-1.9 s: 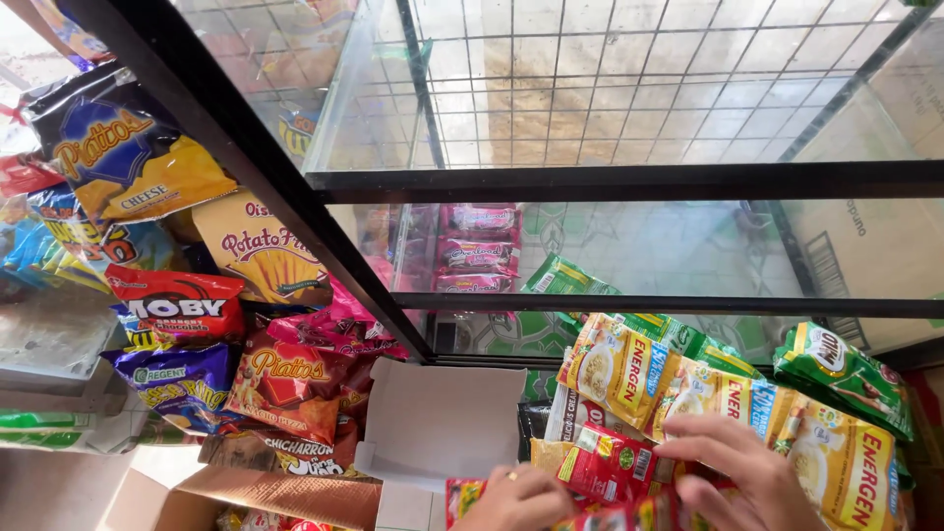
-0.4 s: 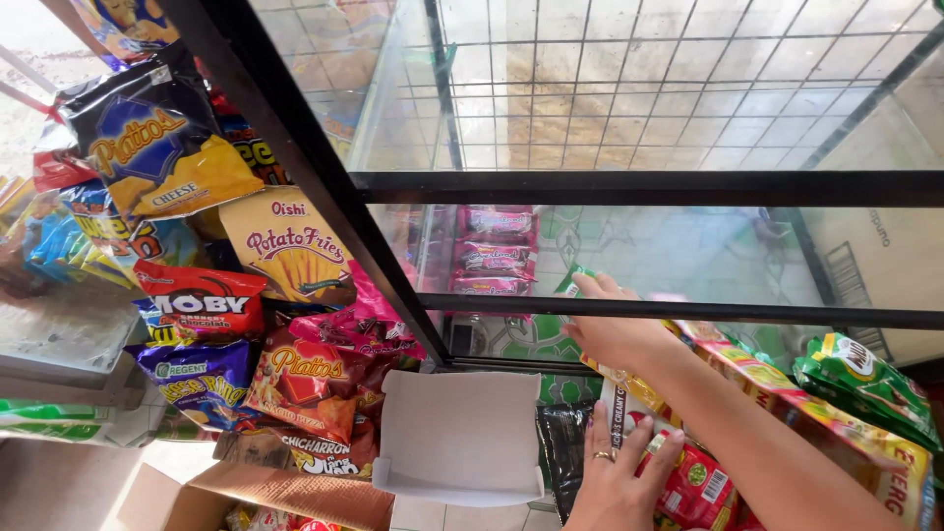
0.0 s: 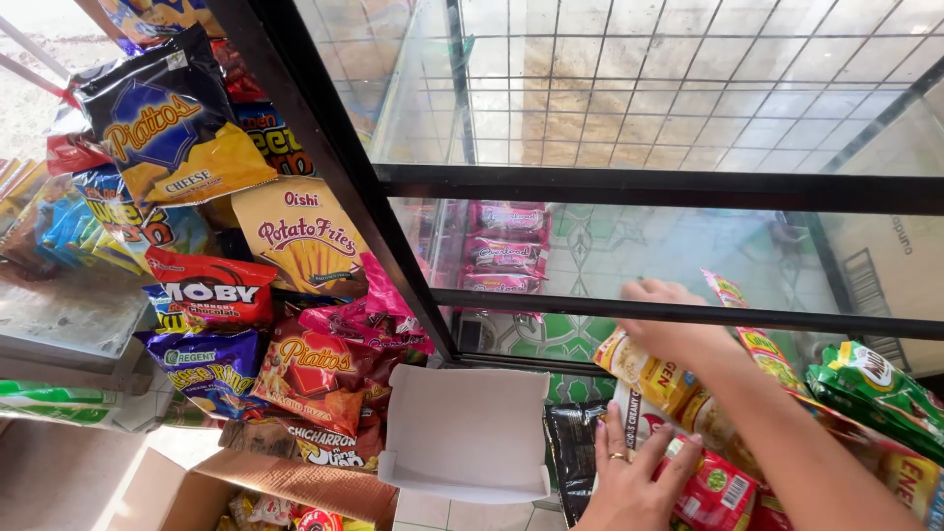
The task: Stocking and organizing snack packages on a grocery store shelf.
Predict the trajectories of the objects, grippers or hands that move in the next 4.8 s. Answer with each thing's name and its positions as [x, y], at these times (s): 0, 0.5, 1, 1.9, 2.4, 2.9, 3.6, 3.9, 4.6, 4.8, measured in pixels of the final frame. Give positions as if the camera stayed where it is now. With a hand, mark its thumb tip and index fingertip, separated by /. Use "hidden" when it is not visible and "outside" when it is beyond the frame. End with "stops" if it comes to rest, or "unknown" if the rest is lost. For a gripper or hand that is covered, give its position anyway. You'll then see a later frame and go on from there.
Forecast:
white cardboard display box: [466, 434] [466, 434] [464, 457] [469, 488] [461, 499] [440, 504] [444, 505] [448, 501] [454, 503] [455, 511]
pink snack pack: [501, 311] [501, 311] [501, 311] [491, 313] [498, 316] [459, 496] [408, 472] [408, 464] [440, 441] [443, 446]
green and red seasoning sachet strip: [755, 342] [765, 354] [725, 345] stops
left hand: [687, 491]/[696, 442] [678, 505]/[687, 455] [424, 486]/[408, 458] outside/[403, 497] outside/[382, 499] outside/[373, 497] [396, 523]/[358, 460] outside/[371, 468] [417, 472]/[411, 428] [423, 474]/[421, 430]
right hand: [620, 320]/[628, 307] [622, 339]/[625, 317] [533, 467]/[518, 432] [490, 331]/[494, 296] [491, 342]/[508, 303] [455, 506]/[456, 473] [429, 501]/[407, 456] [431, 475]/[408, 447] outside/[478, 500] outside

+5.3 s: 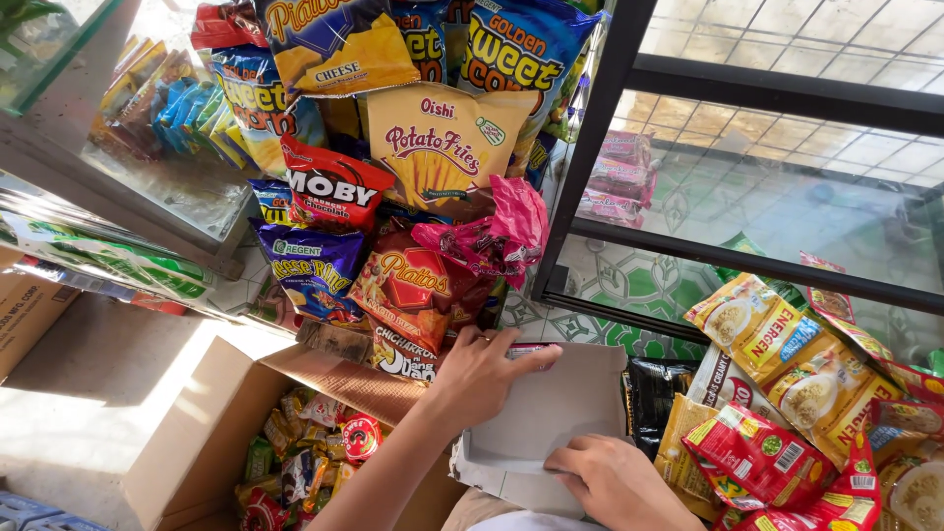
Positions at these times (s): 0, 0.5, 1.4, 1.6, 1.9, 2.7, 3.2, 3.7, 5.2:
pink snack pack: [528, 353] [535, 350] [514, 354] stops
pink snack pack: [611, 208] [611, 208] [605, 210] [601, 256] [561, 334] [512, 391] [506, 381] [502, 378] [510, 373]
left hand: [506, 371]/[551, 350] [513, 375]/[562, 356] [484, 374]/[484, 334] [484, 371]/[484, 337] [477, 377]/[475, 338] [474, 408]/[462, 369] [473, 402]/[451, 360] [482, 410]/[445, 358] [497, 392]/[471, 331]
right hand: [561, 480]/[551, 466] [561, 416]/[554, 389] [594, 232]/[629, 196] [604, 267]/[622, 249] [577, 362]/[594, 325] [528, 409]/[537, 373] [521, 397]/[533, 368] [514, 389]/[527, 367] [646, 181]/[650, 178]

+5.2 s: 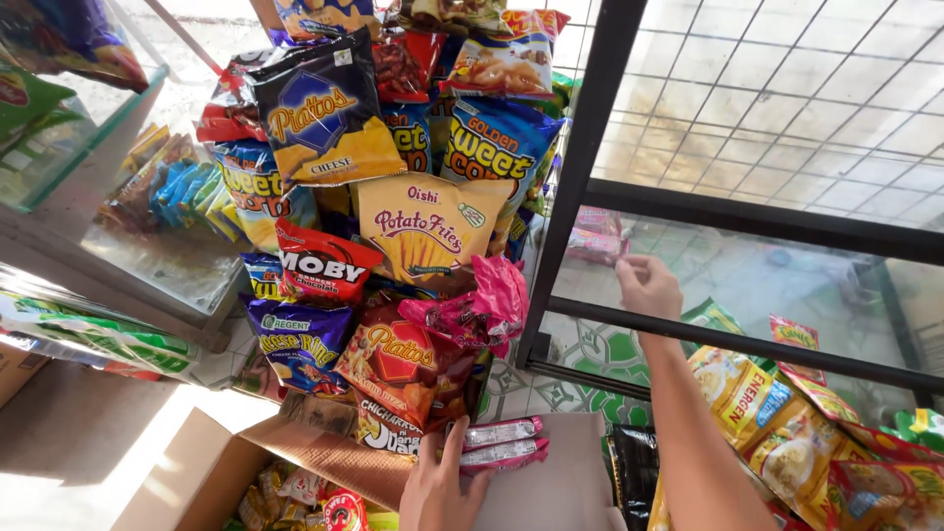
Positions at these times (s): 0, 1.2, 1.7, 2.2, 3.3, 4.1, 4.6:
pink snack pack: [596, 246] [583, 407] [515, 482] [501, 472] [502, 479] [500, 476] [507, 467]
pink snack pack: [597, 221] [597, 221] [597, 221] [597, 221] [597, 221] [587, 251] [609, 343]
left hand: [489, 475]/[462, 410] [482, 479]/[462, 418] [461, 504]/[455, 418] [486, 498]/[458, 413] [489, 507]/[467, 418] [496, 498]/[466, 418] [492, 506]/[469, 421]
right hand: [622, 264]/[626, 261] [590, 435]/[594, 383] [536, 504]/[533, 461] [527, 491]/[539, 450] [598, 264]/[603, 262] [585, 263]/[606, 252] [608, 361]/[621, 336]

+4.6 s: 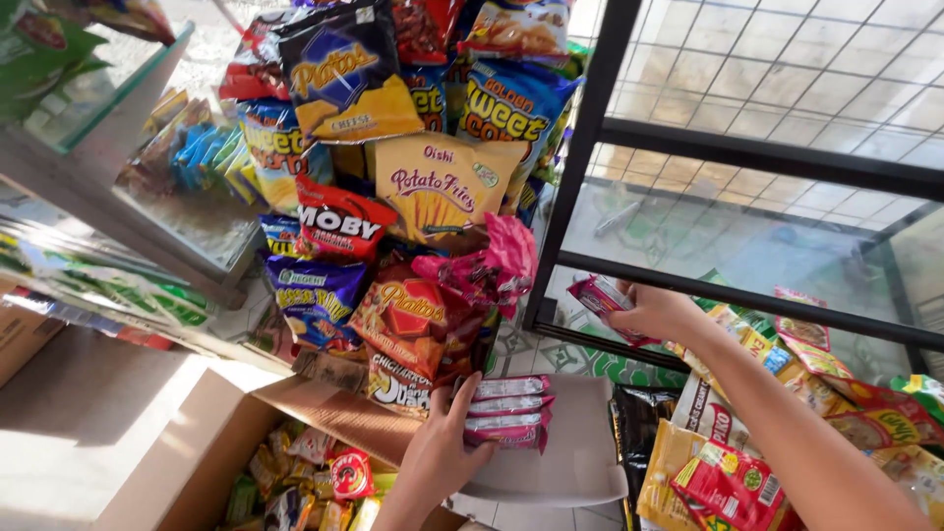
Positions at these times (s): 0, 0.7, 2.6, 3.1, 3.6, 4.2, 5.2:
pink snack pack: [608, 305] [507, 467] [510, 437] stops
pink snack pack: hidden hidden outside outside outside outside [521, 477]
left hand: [492, 448]/[473, 371] [485, 445]/[477, 379] outside outside outside outside [479, 486]/[459, 442]
right hand: [606, 324]/[620, 303] [528, 489]/[520, 452] unknown

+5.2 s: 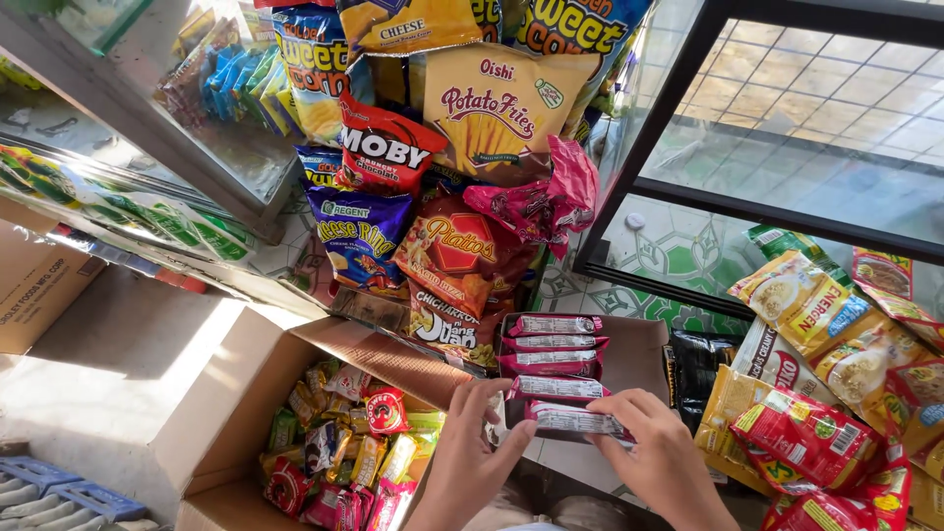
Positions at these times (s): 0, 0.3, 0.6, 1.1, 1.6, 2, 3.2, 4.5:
pink snack pack: [351, 509] [351, 509] [351, 509] [351, 509] [351, 509] [351, 509] [358, 497] [656, 321]
left hand: [533, 427]/[510, 385] [541, 427]/[495, 373] [544, 426]/[501, 371] [546, 427]/[512, 359] [504, 431]/[469, 391] [420, 501]/[411, 495] [365, 499]/[348, 493] [618, 385]/[602, 343]
right hand: [597, 437]/[596, 408] [581, 434]/[589, 396] [594, 429]/[614, 369] [589, 417]/[602, 377] [608, 425]/[618, 375] [595, 412]/[599, 397] [473, 525]/[471, 502] [676, 350]/[682, 312]

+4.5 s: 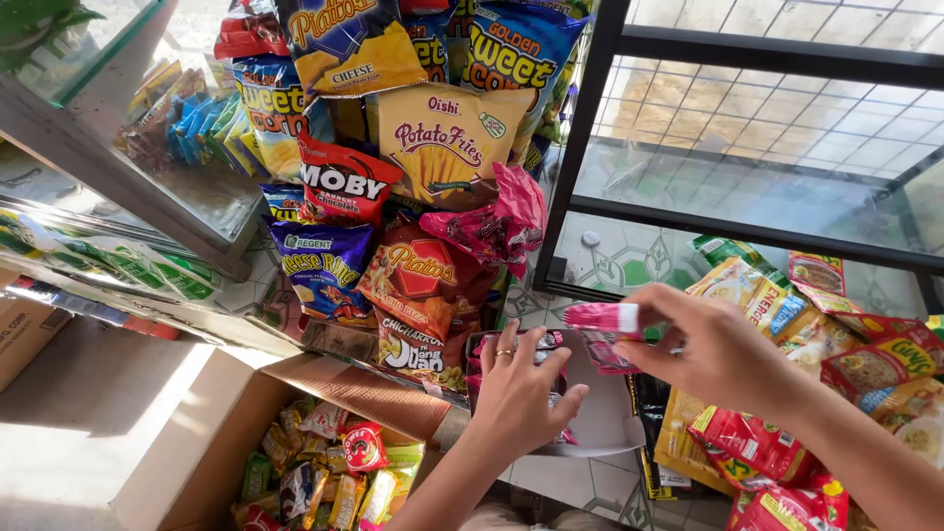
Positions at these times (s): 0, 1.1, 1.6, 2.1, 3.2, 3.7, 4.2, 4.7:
pink snack pack: [605, 324] [568, 322] [573, 326] [570, 331] [566, 324] [567, 330] [560, 331] [560, 333]
left hand: [580, 391]/[562, 352] [567, 373]/[557, 346] [563, 376]/[547, 341] [560, 381]/[543, 339] [567, 352]/[548, 321] [564, 342]/[540, 324] [550, 344]/[543, 322] [546, 346]/[543, 323]
right hand: [623, 351]/[627, 314] [596, 338]/[576, 317] [603, 343]/[570, 323] [600, 348]/[575, 330] [593, 338]/[562, 315] [597, 339]/[574, 321] [591, 348]/[570, 338] [583, 350]/[568, 334]

